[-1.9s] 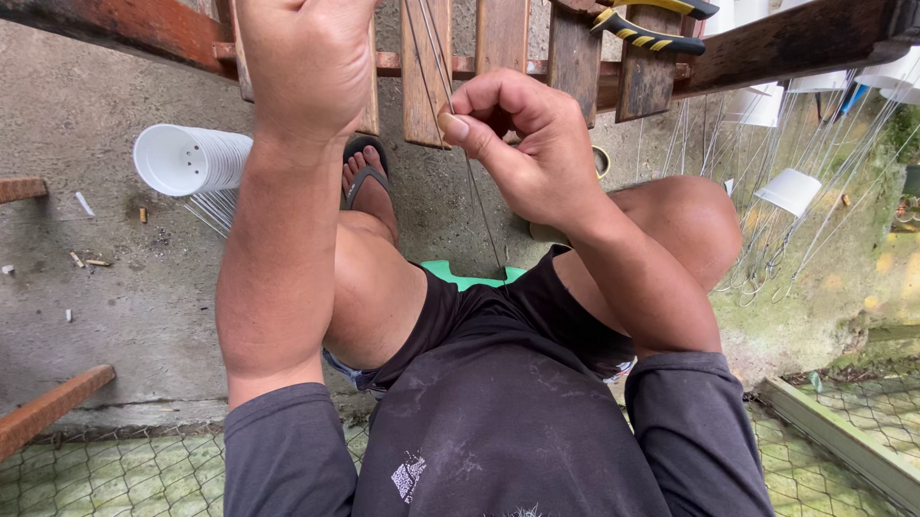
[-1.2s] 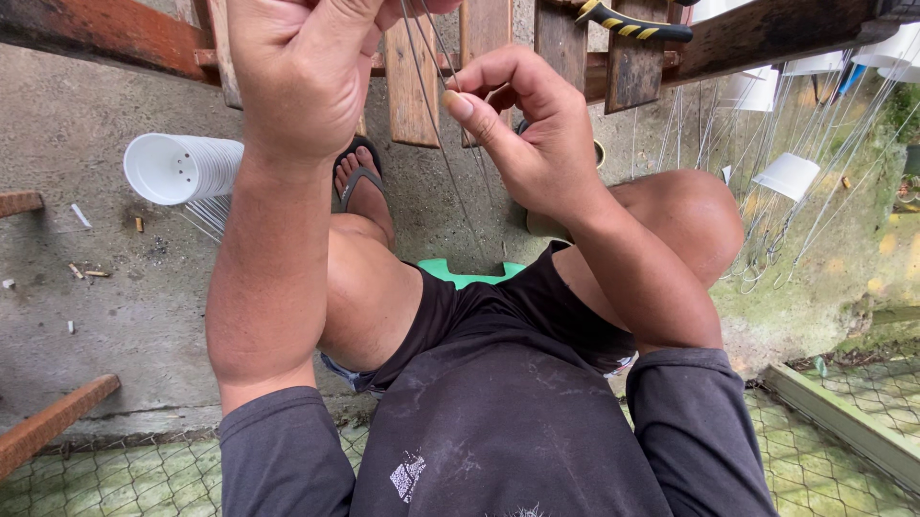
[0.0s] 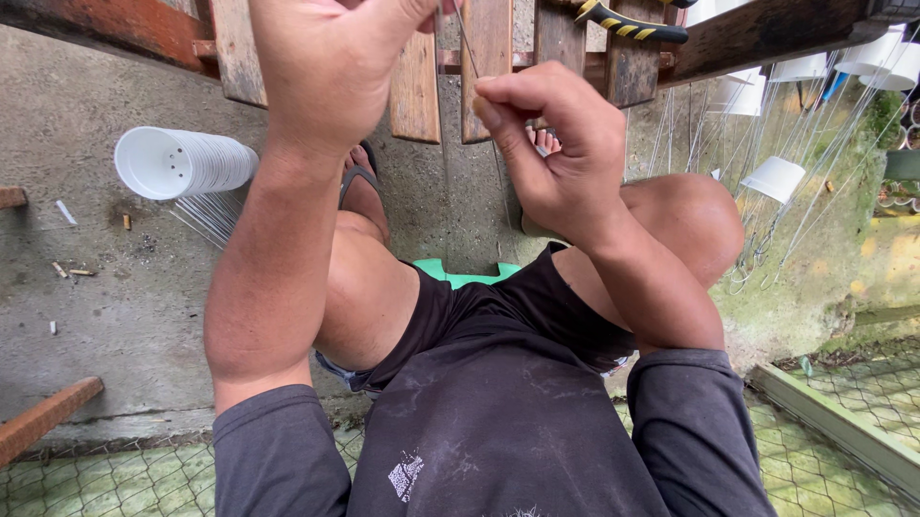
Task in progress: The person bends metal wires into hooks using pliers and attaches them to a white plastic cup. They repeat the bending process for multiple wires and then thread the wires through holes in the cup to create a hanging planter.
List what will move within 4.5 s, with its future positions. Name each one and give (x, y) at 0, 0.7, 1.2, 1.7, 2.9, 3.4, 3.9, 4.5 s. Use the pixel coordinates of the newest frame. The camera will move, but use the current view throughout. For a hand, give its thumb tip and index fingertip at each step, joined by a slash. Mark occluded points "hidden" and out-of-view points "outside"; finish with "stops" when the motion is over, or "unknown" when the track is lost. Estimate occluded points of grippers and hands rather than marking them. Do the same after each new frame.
three-strand metal wire hanger: (476, 80) (482, 88) (475, 90) (466, 87) (476, 124) (496, 147) (493, 121) (473, 54)
left hand: outside outside/(477, 6) outside/(476, 11) outside/(469, 12) unknown
right hand: (484, 106)/(490, 87) (471, 100)/(484, 55) (474, 98)/(476, 58) (465, 102)/(459, 76) (478, 140)/(473, 136) (499, 165)/(490, 153) (499, 55)/(485, 69) (455, 23)/(450, 23)

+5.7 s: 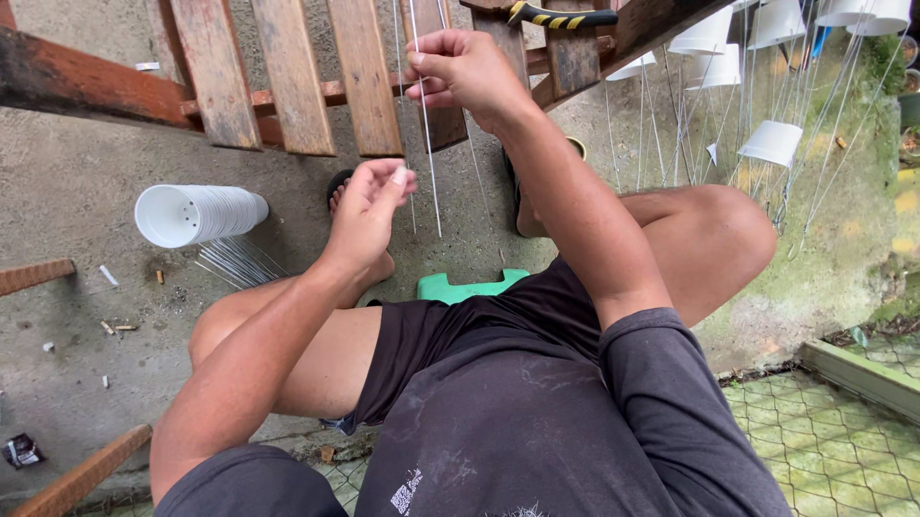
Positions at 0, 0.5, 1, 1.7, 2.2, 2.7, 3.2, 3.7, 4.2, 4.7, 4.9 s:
yellow and black pliers: (529, 11) outside (583, 104) (638, 210) (565, 230) (561, 218) (526, 253) (518, 252) stops
three-strand metal wire hanger: (420, 79) (411, 64) (422, 101) (433, 159) (438, 143) (436, 146) (445, 185) stops
left hand: (405, 171)/(406, 161) (438, 197)/(443, 184) (442, 201)/(451, 189) (443, 211)/(459, 200) (452, 228)/(466, 209) (447, 224)/(464, 210) stops
right hand: (386, 36)/(381, 33) (486, 3)/outside unknown

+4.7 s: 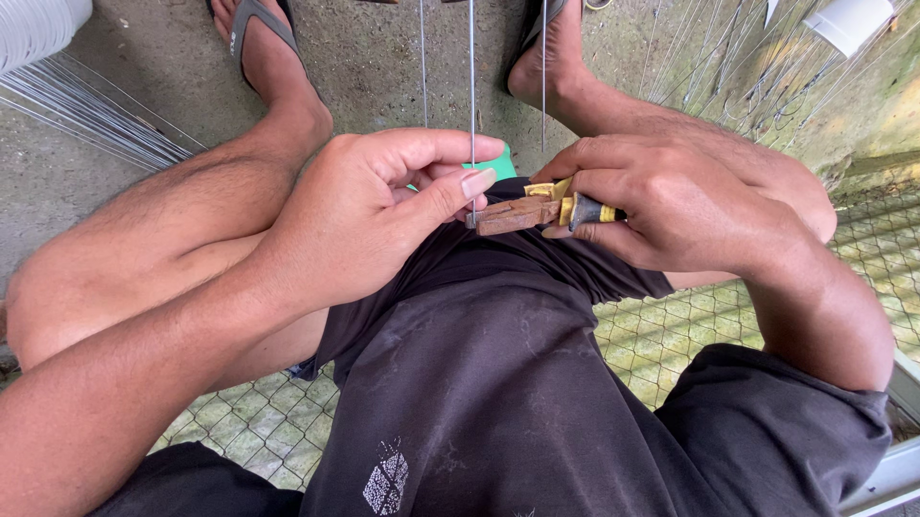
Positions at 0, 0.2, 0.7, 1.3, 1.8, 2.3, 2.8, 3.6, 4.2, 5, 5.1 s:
yellow and black pliers: (553, 210) (554, 210) (554, 207) (556, 207) (556, 209) (549, 210) (545, 205) (546, 191) (568, 178) (539, 229) (538, 229)
left hand: (474, 177)/(496, 146) (470, 178)/(497, 148) (472, 177)/(498, 145) (472, 176)/(498, 145) (471, 178)/(497, 147) (461, 174)/(487, 150) (465, 185)/(483, 153) (464, 182)/(476, 149) (457, 189)/(471, 155) (457, 203)/(466, 170) (456, 204)/(465, 173)
right hand: (581, 238)/(563, 205) (581, 237)/(562, 205) (579, 234)/(565, 203) (574, 230)/(561, 195) (577, 228)/(571, 198) (571, 236)/(575, 202) (572, 210)/(589, 195) (593, 194)/(603, 177) (570, 188)/(574, 163) (554, 260)/(572, 268) (554, 260)/(579, 264)

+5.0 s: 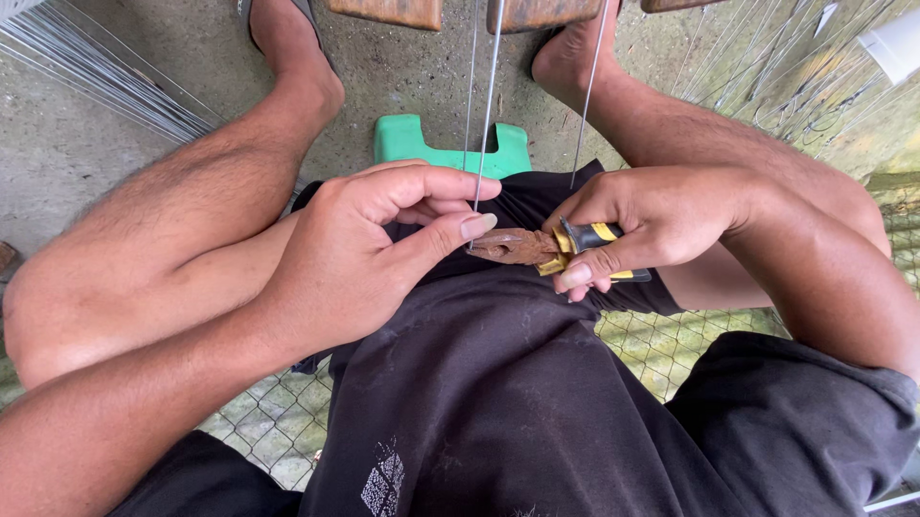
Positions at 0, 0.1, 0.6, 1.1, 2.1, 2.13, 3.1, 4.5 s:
yellow and black pliers: (555, 248) (554, 249) (559, 249) (552, 254) (545, 240) (546, 239) (621, 259) (661, 173)
three-strand metal wire hanger: (489, 103) (487, 104) (493, 111) (498, 108) (485, 108) (486, 108) (424, 112) (496, 125)
left hand: (475, 224)/(488, 188) (474, 225)/(487, 191) (478, 239)/(491, 206) (476, 240)/(489, 215) (465, 221)/(478, 202) (465, 219)/(478, 202) (418, 228)/(443, 190) (400, 228)/(426, 183)
right hand: (568, 286)/(584, 292) (568, 286)/(592, 289) (577, 283)/(602, 285) (566, 291)/(591, 285) (554, 274)/(571, 238) (557, 272)/(573, 237) (601, 298)/(602, 267) (572, 251)/(578, 247)

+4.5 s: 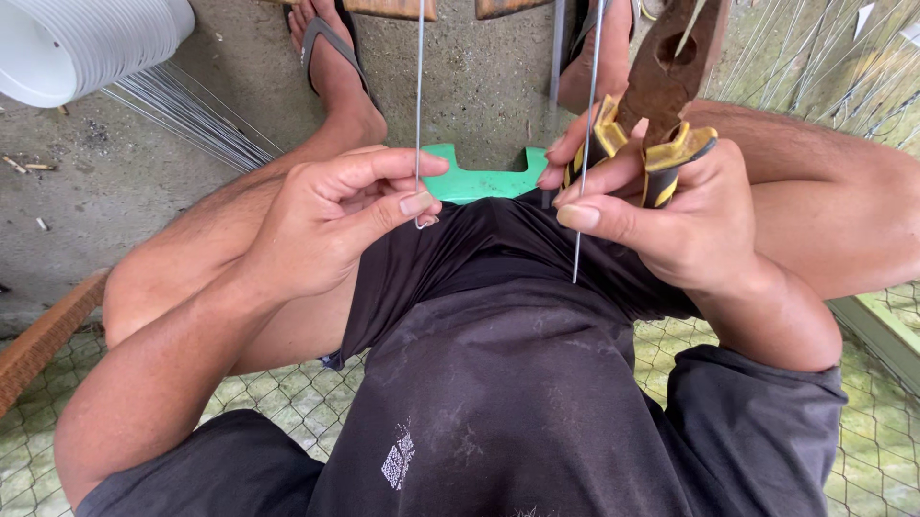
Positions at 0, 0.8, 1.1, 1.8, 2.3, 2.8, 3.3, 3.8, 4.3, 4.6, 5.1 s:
yellow and black pliers: (651, 126) (561, 61) (560, 67) (608, 211) (597, 213) (593, 213) (594, 211) (590, 224) (580, 217) (578, 214) (576, 208)
three-strand metal wire hanger: (496, 101) (516, 72) (516, 79) (500, 88) (504, 91) (504, 90) (501, 82) (503, 92) (495, 95) (498, 101) (487, 98)
left hand: (417, 203)/(441, 165) (397, 114)/(386, 77) (473, 188)/(463, 156) (502, 184)/(520, 143) (503, 185)/(520, 147) (502, 182)/(522, 146) (499, 179)/(519, 143) (496, 195)/(514, 162) (484, 192)/(506, 158) (490, 193)/(508, 160) (486, 183)/(502, 152)
right hand: (573, 211)/(580, 209) (510, 128)/(524, 120) (511, 131)/(527, 125) (634, 237)/(608, 195) (634, 232)/(583, 176) (627, 228)/(580, 176) (628, 231)/(600, 190) (609, 240)/(610, 210) (600, 226)/(618, 200) (622, 215)/(630, 186) (605, 213)/(614, 183)

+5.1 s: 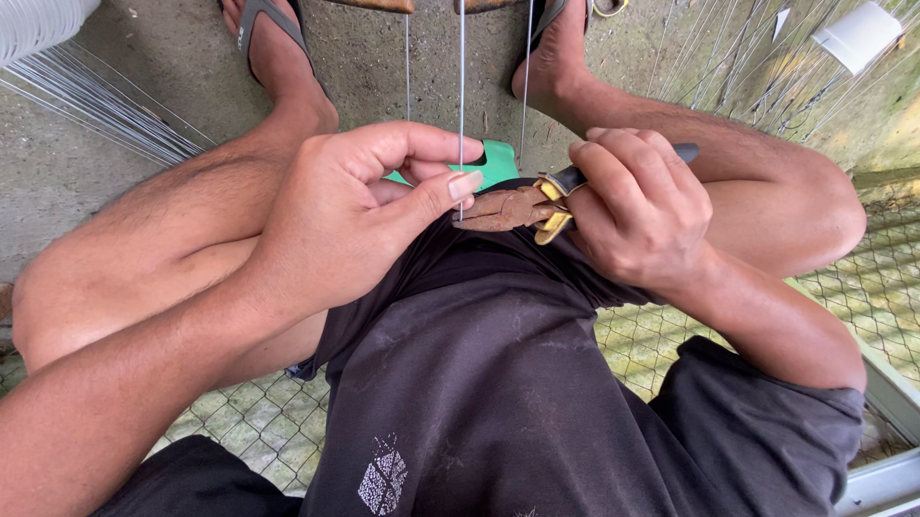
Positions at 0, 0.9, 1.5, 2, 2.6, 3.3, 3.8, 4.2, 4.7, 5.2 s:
yellow and black pliers: (549, 205) (545, 226) (544, 226) (556, 226) (544, 224) (534, 224) (531, 221) (534, 220) (629, 103) (536, 102)
three-strand metal wire hanger: (461, 93) (465, 77) (464, 82) (471, 76) (473, 74) (470, 79) (464, 82) (450, 87) (401, 87) (426, 104)
left hand: (463, 183)/(477, 151) (458, 195)/(463, 157) (455, 194)/(459, 155) (460, 191)/(463, 157) (462, 193)/(464, 171) (458, 189)/(461, 173) (456, 184)/(458, 171) (450, 183)/(454, 162) (401, 187)/(417, 161) (379, 194)/(397, 167)
right hand: (578, 210)/(587, 180) (557, 256)/(579, 271) (559, 254)/(592, 275) (564, 247)/(610, 268) (549, 256)/(586, 262) (542, 260)/(549, 234) (536, 255)/(549, 223) (543, 257)/(553, 235) (572, 132)/(574, 126) (478, 161)/(483, 151)

